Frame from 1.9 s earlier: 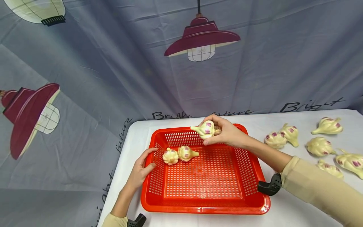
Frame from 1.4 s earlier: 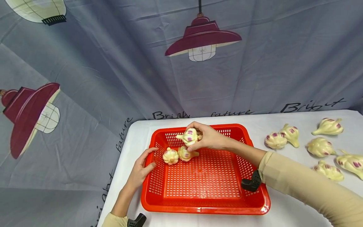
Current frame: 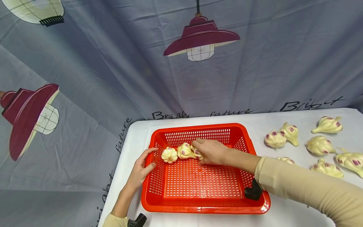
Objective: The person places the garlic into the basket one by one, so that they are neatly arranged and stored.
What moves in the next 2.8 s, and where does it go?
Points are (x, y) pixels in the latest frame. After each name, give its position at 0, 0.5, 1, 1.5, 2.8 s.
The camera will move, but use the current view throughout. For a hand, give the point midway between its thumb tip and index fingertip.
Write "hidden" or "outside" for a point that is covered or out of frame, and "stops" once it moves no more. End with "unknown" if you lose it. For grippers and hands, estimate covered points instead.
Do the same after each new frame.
right hand: (201, 158) (199, 156) (193, 141) (214, 128) (306, 147)

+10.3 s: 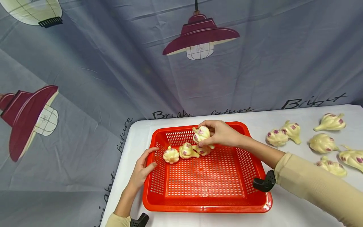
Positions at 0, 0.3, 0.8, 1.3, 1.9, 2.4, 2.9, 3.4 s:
cream garlic bulb with purple marks: (202, 135) (209, 138) (218, 147) (219, 149) (219, 152) stops
right hand: (204, 139) (210, 142) (222, 152) (223, 154) (223, 156) (220, 143) (240, 123) (280, 134)

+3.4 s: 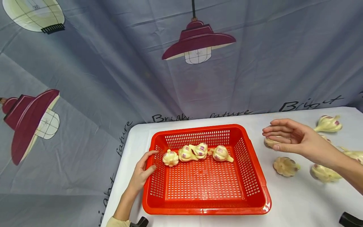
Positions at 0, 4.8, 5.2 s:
cream garlic bulb with purple marks: (354, 156) (344, 137) (337, 122)
right hand: (277, 136) (343, 132) (331, 118)

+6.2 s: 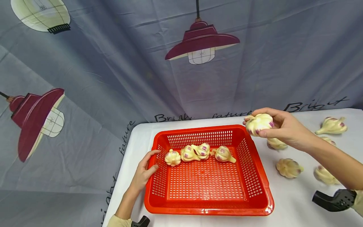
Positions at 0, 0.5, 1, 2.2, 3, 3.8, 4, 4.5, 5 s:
cream garlic bulb with purple marks: (260, 124) (228, 137) (198, 148) (179, 173) (174, 178) (177, 182) stops
right hand: (260, 123) (228, 138) (198, 152) (181, 179) (176, 184) (180, 175) (186, 168) (196, 147) (213, 139)

